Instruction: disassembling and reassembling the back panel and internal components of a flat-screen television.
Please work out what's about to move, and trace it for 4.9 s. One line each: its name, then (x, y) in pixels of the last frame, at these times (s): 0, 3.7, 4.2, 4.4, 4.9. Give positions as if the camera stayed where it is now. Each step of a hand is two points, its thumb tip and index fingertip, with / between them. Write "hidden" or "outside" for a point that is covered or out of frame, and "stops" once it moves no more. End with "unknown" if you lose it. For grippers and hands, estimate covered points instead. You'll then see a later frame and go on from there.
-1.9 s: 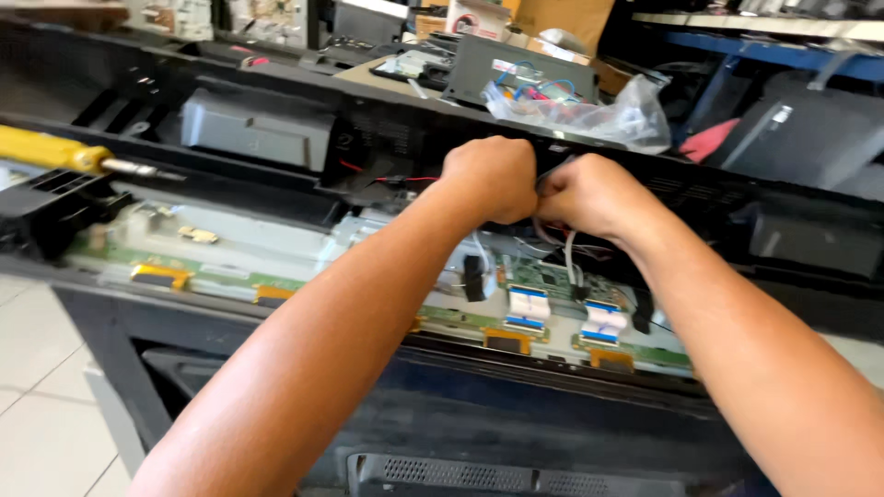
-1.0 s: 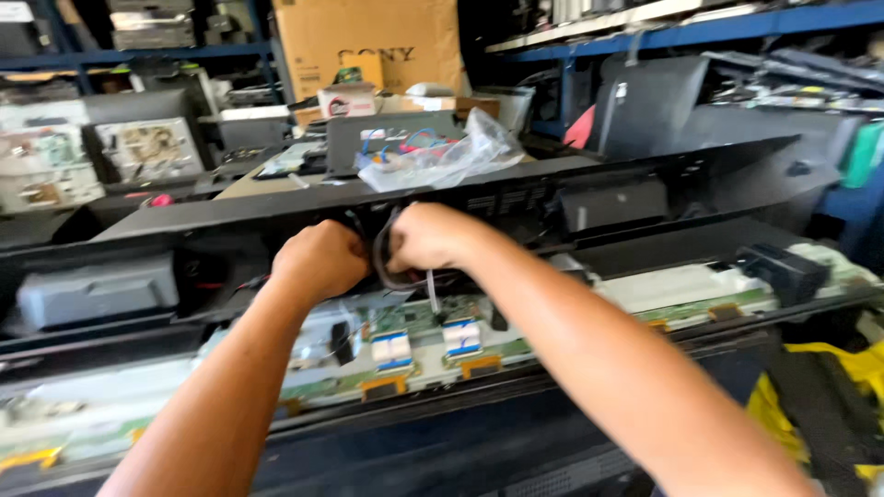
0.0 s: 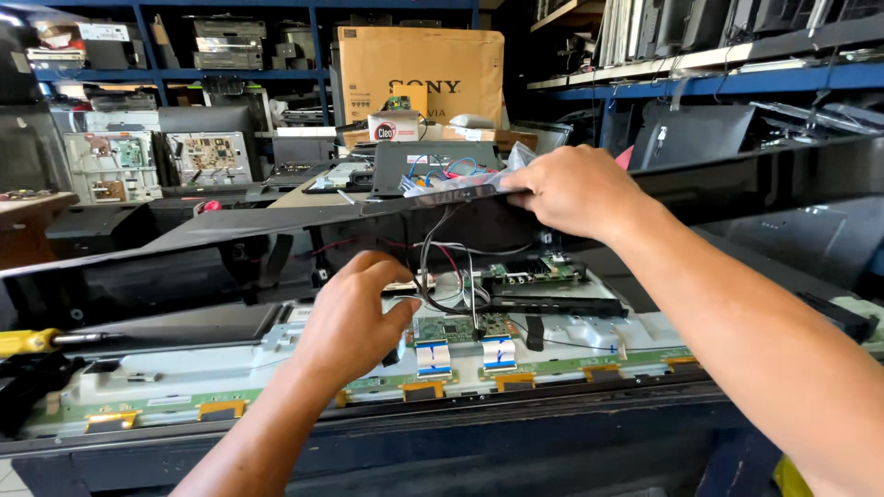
long black plastic TV cover: (449, 228) (451, 309) (493, 311) (512, 318) (491, 333)
left hand: (411, 309)/(408, 288) outside outside outside outside

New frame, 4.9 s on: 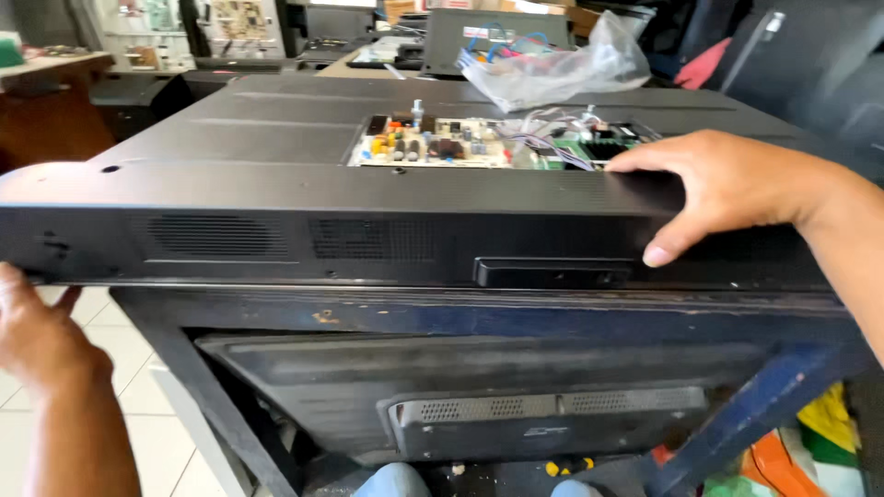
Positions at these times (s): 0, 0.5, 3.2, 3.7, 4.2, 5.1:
left hand: (9, 270)/outside (101, 328)/(71, 284) (383, 237)/(355, 156) (450, 243)/(385, 195) (455, 227)/(373, 205) (452, 267)/(396, 196)
right hand: (662, 259)/(620, 165) (657, 239)/(605, 153) outside unknown

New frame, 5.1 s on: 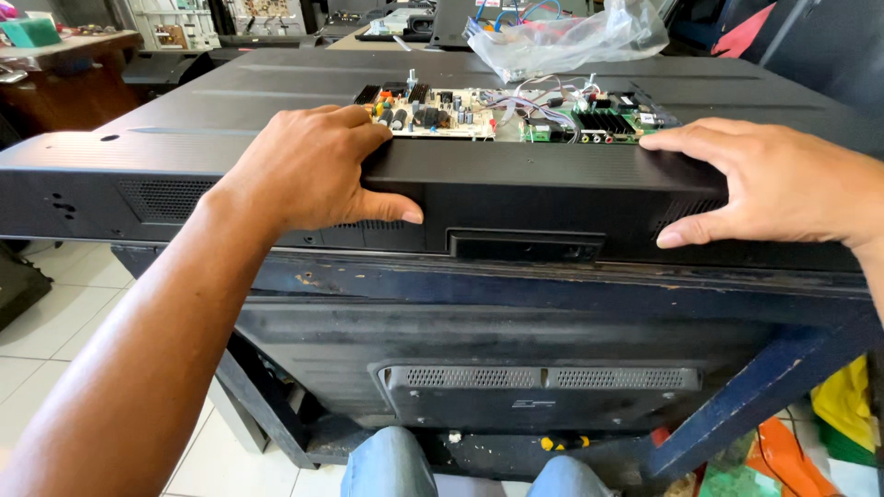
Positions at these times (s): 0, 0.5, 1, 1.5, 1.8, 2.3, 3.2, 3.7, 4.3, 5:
long black plastic TV cover: (525, 196) (518, 191) (522, 179) (535, 172) (543, 167) (541, 167) (553, 82) (546, 70) (583, 80) (579, 53)
bundle of TV wires: hidden hidden hidden hidden hidden hidden (556, 172) (556, 172) (556, 172) (560, 151)
left hand: (419, 218)/(374, 152) (461, 264)/(469, 295) (479, 252)/(516, 246) (512, 233)/(522, 239) (520, 232)/(527, 229) (520, 225)/(527, 229) (519, 95)/(549, 95) (558, 107)/(558, 75) (410, 77)/(420, 95) (646, 200)/(656, 199)
right hand: (660, 244)/(643, 142) (573, 227)/(555, 131) (569, 201)/(541, 131) (590, 188)/(558, 120) (597, 190)/(560, 124) (592, 190)/(559, 131) (660, 120)/(586, 60) (645, 80)/(617, 76) (675, 146)/(621, 71) (669, 99)/(639, 26)

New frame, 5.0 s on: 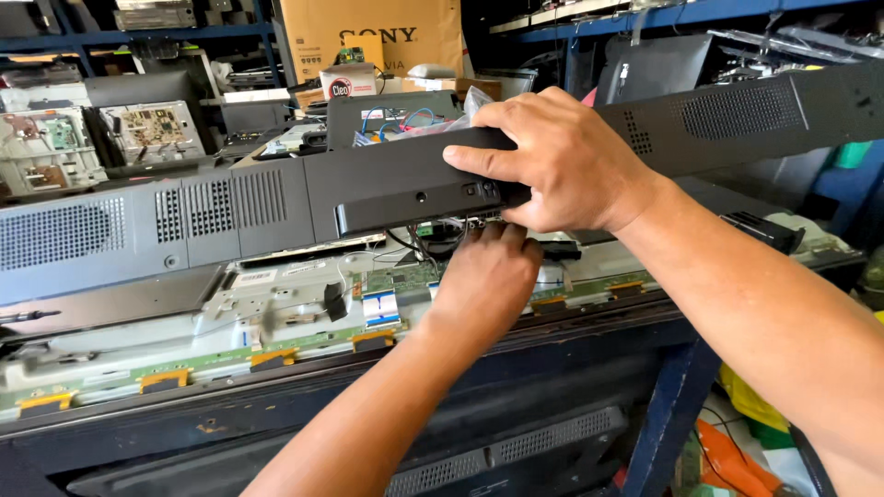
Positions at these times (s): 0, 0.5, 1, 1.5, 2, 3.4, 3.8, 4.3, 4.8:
long black plastic TV cover: (421, 177) (422, 163) (428, 212) (419, 248) (422, 278) (422, 295) (420, 293) (392, 300) (376, 289)
bundle of TV wires: (435, 246) (434, 236) (437, 222) stops
left hand: (516, 271)/(522, 269) (511, 239)/(518, 214) (525, 394)/(509, 386) (308, 311)/(281, 218) (255, 376)/(253, 258) (239, 395)/(215, 277) (228, 387)/(216, 265) (236, 374)/(222, 262) (189, 275)/(179, 234)
right hand: (500, 197)/(455, 156) (494, 197)/(452, 149) (495, 240)/(459, 193) (495, 255)/(459, 234) (490, 297)/(465, 263) (535, 308)/(486, 230) (529, 303)/(485, 217) (519, 355)/(479, 234) (487, 266)/(489, 229)

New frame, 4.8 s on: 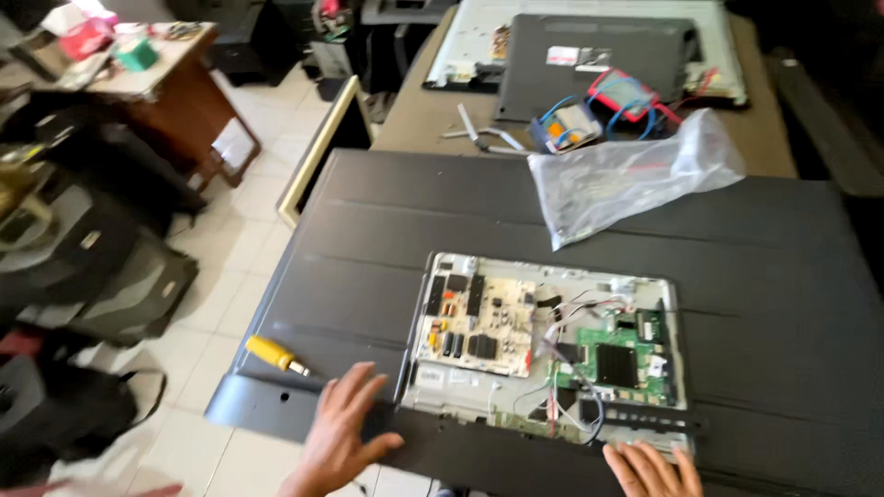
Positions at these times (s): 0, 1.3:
left hand: (394, 456)/(382, 383) (510, 219)/(493, 222)
right hand: outside/(613, 441) (699, 140)/(753, 127)

